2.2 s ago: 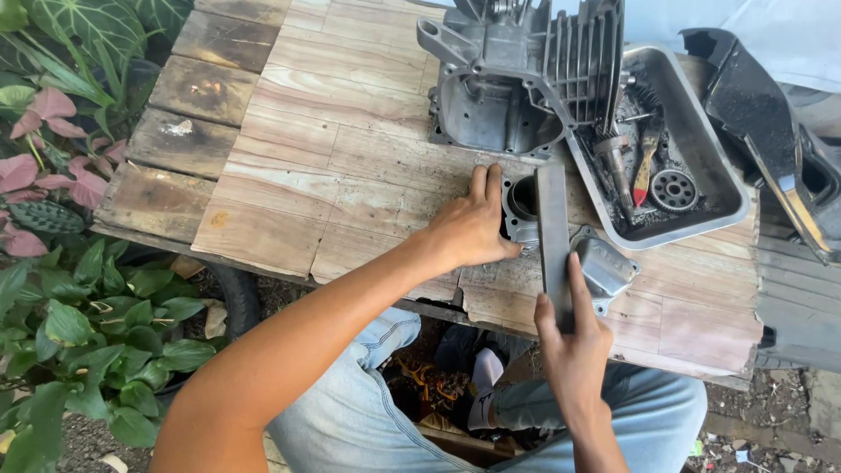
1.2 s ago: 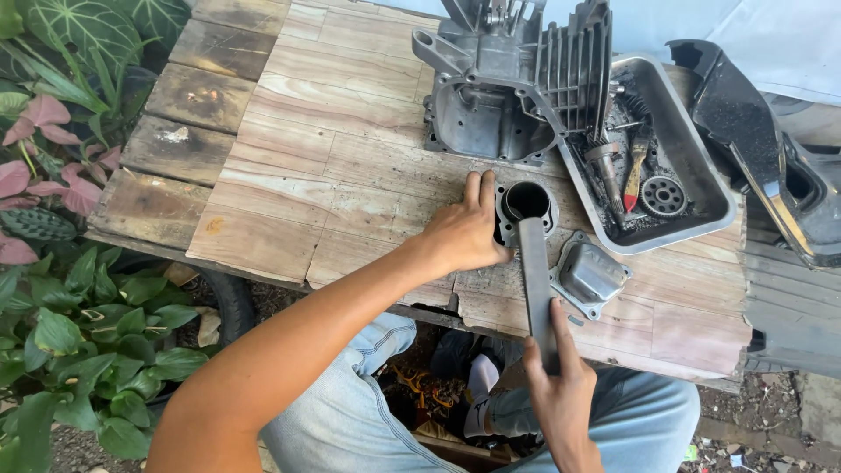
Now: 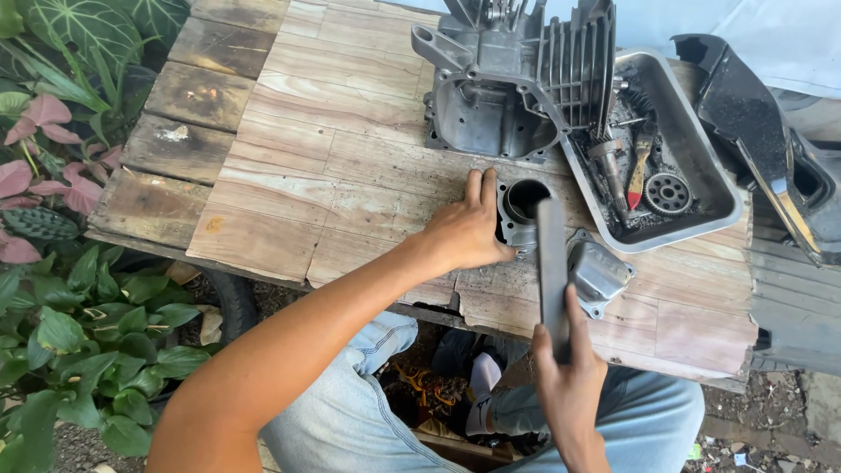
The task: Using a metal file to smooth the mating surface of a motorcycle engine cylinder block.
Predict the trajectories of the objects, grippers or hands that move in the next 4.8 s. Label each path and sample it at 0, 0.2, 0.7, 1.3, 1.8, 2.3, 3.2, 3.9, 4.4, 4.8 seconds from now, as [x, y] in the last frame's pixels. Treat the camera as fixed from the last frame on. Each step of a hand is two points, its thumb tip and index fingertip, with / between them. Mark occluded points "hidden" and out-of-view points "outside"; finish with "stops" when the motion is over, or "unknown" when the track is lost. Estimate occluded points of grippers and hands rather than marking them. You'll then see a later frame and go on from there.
flat metal file: [555, 281] [548, 216] [551, 239] [557, 204] [564, 229] [565, 255] [548, 290] [562, 301] [552, 225] [582, 255]
right hand: [541, 335]/[575, 287] [529, 264]/[561, 221] [533, 294]/[569, 248] [537, 253]/[573, 213] [546, 288]/[585, 243] [547, 309]/[584, 266] [535, 341]/[568, 297] [551, 356]/[583, 308] [543, 269]/[556, 225] [580, 313]/[600, 259]

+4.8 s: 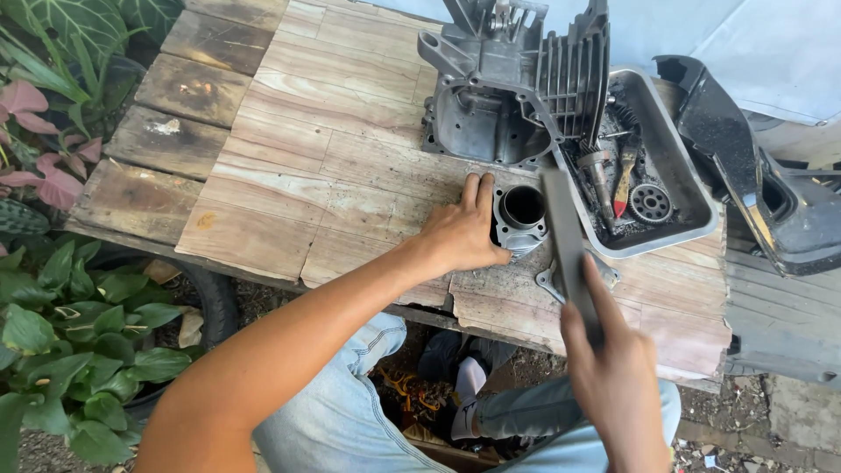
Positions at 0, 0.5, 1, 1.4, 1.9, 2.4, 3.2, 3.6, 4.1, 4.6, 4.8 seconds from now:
flat metal file: [572, 258] [555, 298] [541, 293] [540, 226] [551, 205] [551, 209] [537, 218] [542, 226] [545, 239] [539, 250] [529, 218]
right hand: [569, 314]/[588, 262] [554, 351]/[574, 300] [534, 351]/[559, 297] [533, 272]/[559, 232] [545, 253]/[570, 211] [547, 265]/[568, 219] [530, 261]/[544, 217] [533, 273]/[549, 227] [543, 290]/[563, 242] [539, 301]/[557, 253] [528, 269]/[547, 221]

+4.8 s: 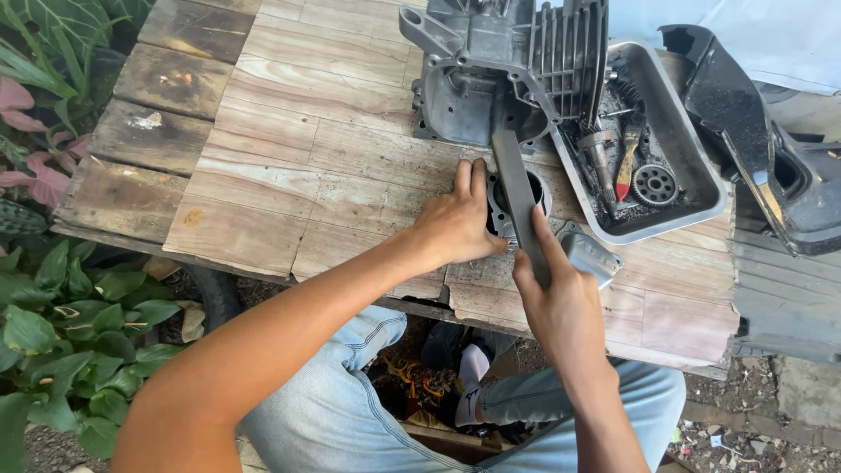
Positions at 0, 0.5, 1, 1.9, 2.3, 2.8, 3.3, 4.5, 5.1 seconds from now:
flat metal file: [523, 209] [528, 201] [534, 218] [544, 254] [534, 212] [518, 206] [540, 229] [546, 207] [555, 200]
right hand: [523, 262]/[542, 211] [520, 249]/[535, 202] [533, 270]/[550, 220] [540, 308]/[562, 257] [532, 262]/[551, 215] [518, 258]/[536, 210] [538, 279]/[558, 229] [543, 259]/[564, 208] [541, 248]/[559, 199]

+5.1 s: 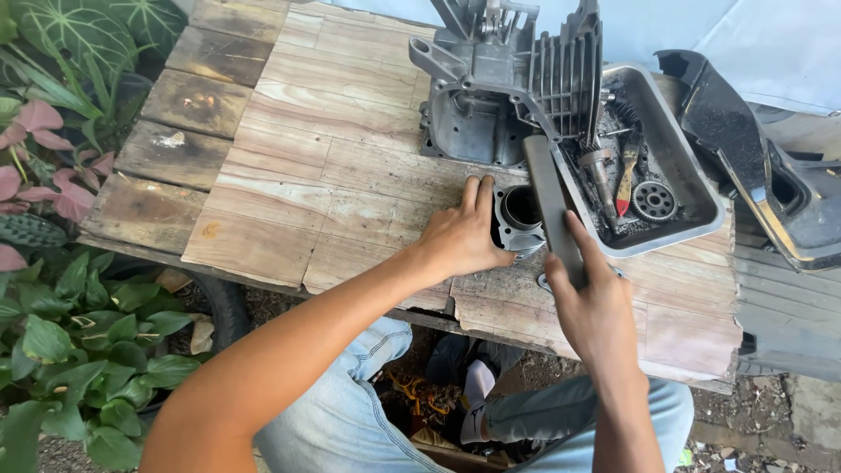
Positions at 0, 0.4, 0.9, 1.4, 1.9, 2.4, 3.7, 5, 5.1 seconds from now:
flat metal file: [555, 213] [565, 298] [547, 272] [545, 245] [557, 227] [571, 243] [555, 271] stops
small finned cylinder block: [522, 219] [520, 222] [520, 222] [521, 221] [520, 220] [518, 221] [517, 223] [491, 221] [491, 220]
left hand: [508, 253]/[486, 177] [515, 262]/[481, 175] [518, 259]/[479, 176] [520, 262]/[481, 175] [515, 256]/[486, 180] [515, 260]/[480, 175] [508, 263]/[481, 174] [509, 213]/[497, 192] [512, 215]/[499, 206]
right hand: [541, 259]/[559, 212] [564, 351]/[585, 300] [544, 324]/[563, 275] [539, 294]/[564, 245] [546, 274]/[566, 227] [555, 299]/[590, 253] [541, 320]/[570, 279] stops

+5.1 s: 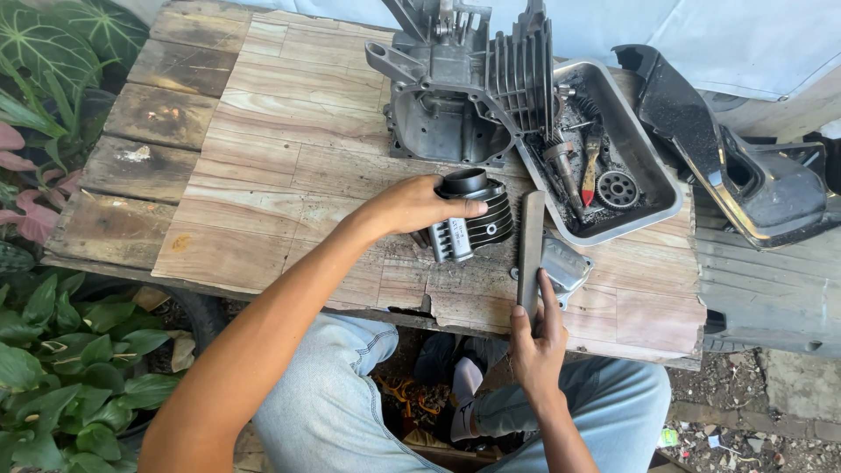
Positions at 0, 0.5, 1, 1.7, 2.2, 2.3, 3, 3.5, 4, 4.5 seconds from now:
flat metal file: [531, 264] [532, 238] [519, 235] [517, 235] [514, 235] [515, 235] [526, 234] [526, 237] [513, 242] [507, 245]
small finned cylinder block: [464, 214] [464, 202] [458, 190] [455, 203] [450, 213] [451, 215] [461, 218] [465, 220] [455, 221] [458, 229]
left hand: [482, 207]/[472, 201] [482, 185]/[447, 173] [454, 159]/[424, 157] [454, 170]/[427, 188] [455, 185]/[426, 206] [456, 195]/[426, 215] [475, 211]/[460, 162] [485, 265]/[476, 163] [452, 261]/[474, 167] [425, 239]/[479, 190]
right hand: [519, 310]/[543, 272] [521, 284]/[548, 248] [509, 281]/[528, 249] [507, 281]/[524, 250] [505, 281]/[522, 248] [506, 281]/[523, 248] [517, 280]/[535, 250] [514, 283]/[535, 252] [506, 290]/[522, 257] [504, 293]/[519, 257]

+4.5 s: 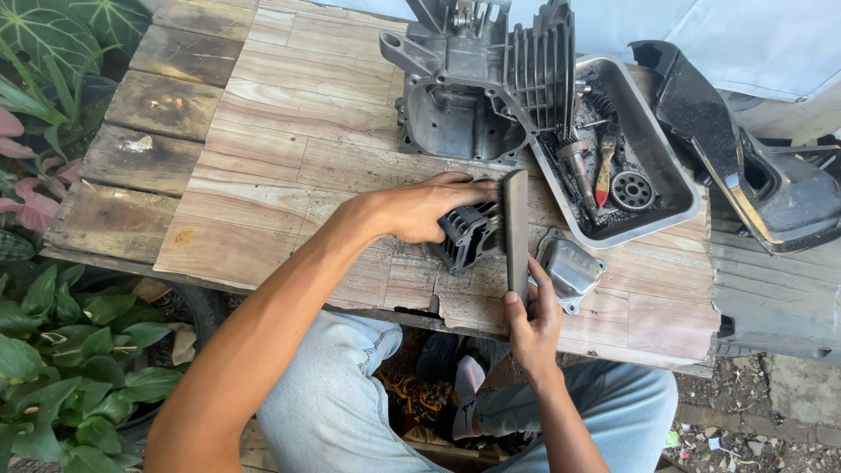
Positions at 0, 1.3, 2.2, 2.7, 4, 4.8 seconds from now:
flat metal file: [516, 244] [540, 233] [518, 212] [503, 227] [495, 249] [483, 228]
small finned cylinder block: [468, 227] [478, 218] [486, 214] [488, 215] [472, 224] [474, 218]
left hand: [434, 237]/[490, 188] [470, 270]/[460, 164] [490, 254]/[474, 190] [495, 262]/[469, 171] [509, 185]/[494, 188] [479, 174]/[479, 181]
right hand: [513, 293]/[528, 257] [548, 297]/[558, 250] [539, 252]/[544, 204] [527, 247]/[525, 212] [469, 281]/[511, 243] [475, 259]/[500, 221]

